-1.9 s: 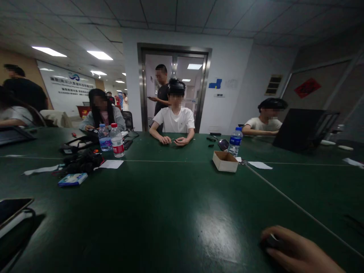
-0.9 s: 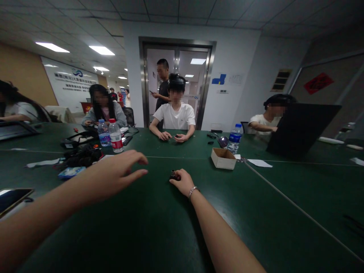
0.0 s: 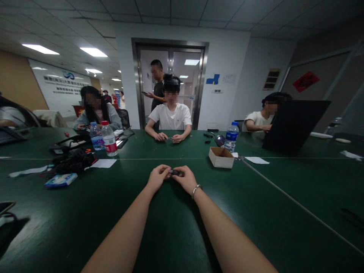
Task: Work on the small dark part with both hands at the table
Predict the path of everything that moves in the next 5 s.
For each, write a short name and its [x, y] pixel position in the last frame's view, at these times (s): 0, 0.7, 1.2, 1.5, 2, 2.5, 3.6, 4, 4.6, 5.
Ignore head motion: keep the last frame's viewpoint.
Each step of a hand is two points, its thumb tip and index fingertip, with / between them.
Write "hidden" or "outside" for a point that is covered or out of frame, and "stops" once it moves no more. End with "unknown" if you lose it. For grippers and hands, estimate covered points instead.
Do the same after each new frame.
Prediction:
right hand: [174, 176]/[173, 171] [176, 173]/[176, 167] [176, 175]/[175, 167] [176, 174]/[175, 167] [176, 170]/[176, 168] [176, 169]/[176, 169] [175, 170]/[175, 169] [175, 171]/[175, 169] [176, 172]/[175, 169] [176, 174]/[175, 169]

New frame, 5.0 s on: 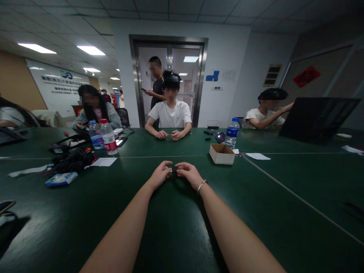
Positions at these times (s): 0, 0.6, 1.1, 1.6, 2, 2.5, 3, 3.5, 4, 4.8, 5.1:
small black USB adapter: [174, 171] [175, 170] [174, 171] [174, 171] [174, 171] [175, 169] [175, 169] [174, 170] [174, 169] [174, 177] [173, 189]
left hand: [172, 167]/[173, 164] [173, 167]/[173, 164] [172, 165]/[173, 165] [171, 165]/[173, 167] [172, 165]/[173, 167] [175, 169]/[173, 165] [173, 169]/[173, 166] [170, 163]/[173, 168] [172, 169]/[172, 167] [174, 176]/[172, 176] [173, 191]/[172, 188]
right hand: [177, 171]/[176, 167] [177, 172]/[176, 167] [178, 172]/[176, 167] [178, 173]/[176, 167] [178, 173]/[176, 167] [178, 172]/[177, 166] [178, 172]/[177, 167] [178, 172]/[177, 167] [177, 172]/[177, 167] [173, 182]/[172, 178] [172, 194]/[173, 192]

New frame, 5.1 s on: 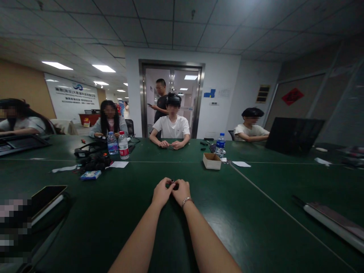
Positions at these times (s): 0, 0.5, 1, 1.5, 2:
small black USB adapter: [173, 184] [172, 195] [172, 193] stops
left hand: [173, 184]/[173, 183] [172, 196]/[172, 194] [172, 193]/[170, 191] [172, 189]/[171, 189] [172, 190]/[171, 188]
right hand: [173, 189]/[173, 187] [171, 199]/[172, 198] [170, 196]/[172, 196] [171, 193]/[174, 193] [172, 194]/[174, 193]

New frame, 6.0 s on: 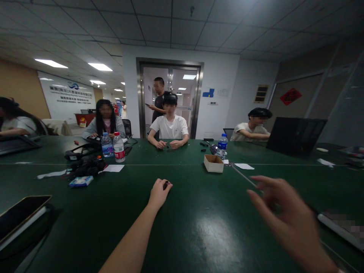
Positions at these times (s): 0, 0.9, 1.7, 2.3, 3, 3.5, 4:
small black USB adapter: [166, 185] [175, 178] stops
left hand: [171, 184]/[170, 184] [174, 175]/[176, 174] [172, 175]/[172, 177] [173, 179]/[171, 175] [172, 179]/[170, 172] [173, 178]/[171, 173] [172, 178]/[171, 175]

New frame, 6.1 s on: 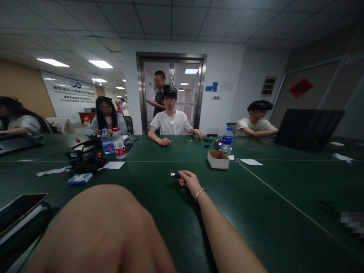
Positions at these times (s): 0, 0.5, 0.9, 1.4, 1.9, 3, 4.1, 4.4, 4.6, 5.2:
right hand: [179, 172]/[178, 173] [179, 172]/[179, 173] [179, 173]/[178, 174] [176, 175]/[176, 174] [177, 175]/[176, 174] [177, 174]/[177, 173] [176, 179]/[177, 174] stops

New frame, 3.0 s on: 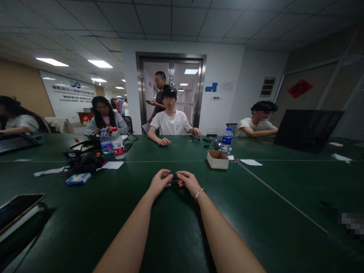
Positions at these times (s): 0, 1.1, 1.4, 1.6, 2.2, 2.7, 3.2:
right hand: [176, 175]/[175, 173] [175, 179]/[176, 175] [174, 178]/[176, 175] [174, 179]/[175, 174] stops

